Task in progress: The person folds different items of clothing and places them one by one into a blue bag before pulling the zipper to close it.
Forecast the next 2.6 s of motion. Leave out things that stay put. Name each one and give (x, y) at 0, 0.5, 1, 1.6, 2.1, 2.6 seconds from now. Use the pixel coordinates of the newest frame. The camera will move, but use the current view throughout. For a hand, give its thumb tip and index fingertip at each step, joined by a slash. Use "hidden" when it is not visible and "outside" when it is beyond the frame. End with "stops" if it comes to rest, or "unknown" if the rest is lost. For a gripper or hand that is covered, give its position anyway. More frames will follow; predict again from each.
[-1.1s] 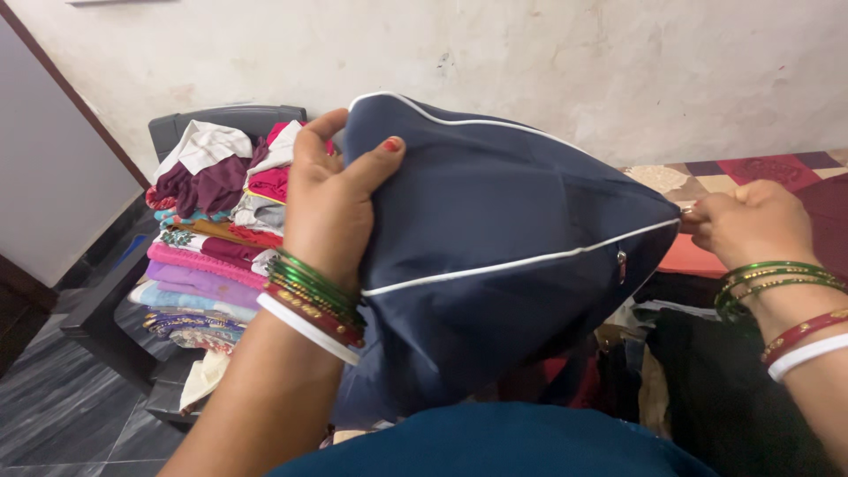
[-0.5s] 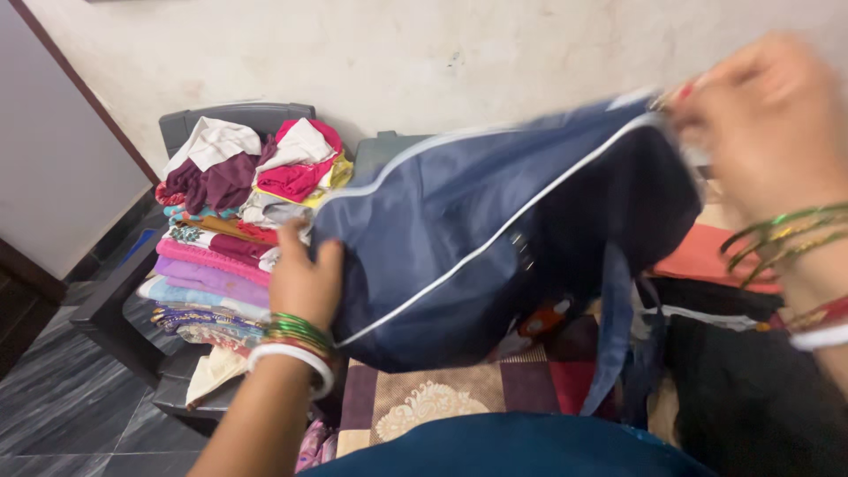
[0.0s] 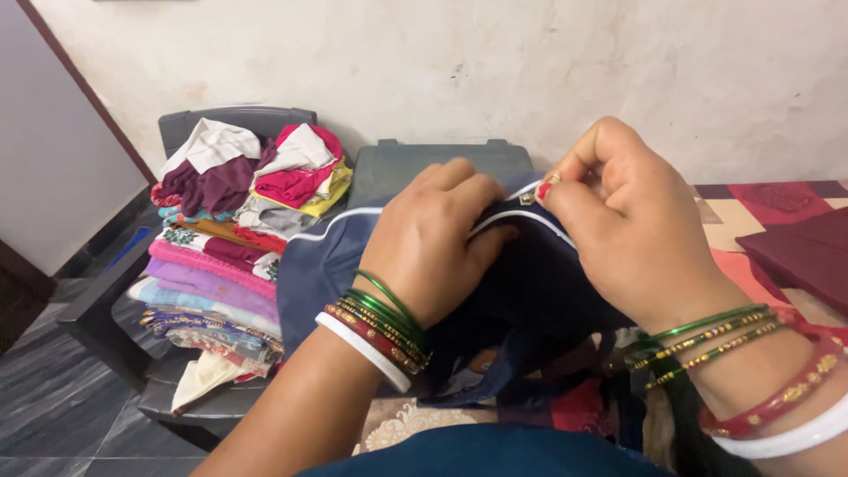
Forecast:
navy blue bag with white piping: (477, 291) (477, 302) (485, 322) (478, 348) (474, 349) (462, 332)
left hand: (515, 237)/(500, 203) (473, 200)/(437, 200) (349, 246)/(342, 209) (555, 300)/(555, 271) (533, 291)/(517, 277) (490, 262)/(471, 246)
right hand: (551, 180)/(562, 183) (645, 195)/(656, 205) (627, 229)/(634, 236) (619, 271)/(636, 279) (669, 313)/(668, 320) (640, 329)/(639, 311)

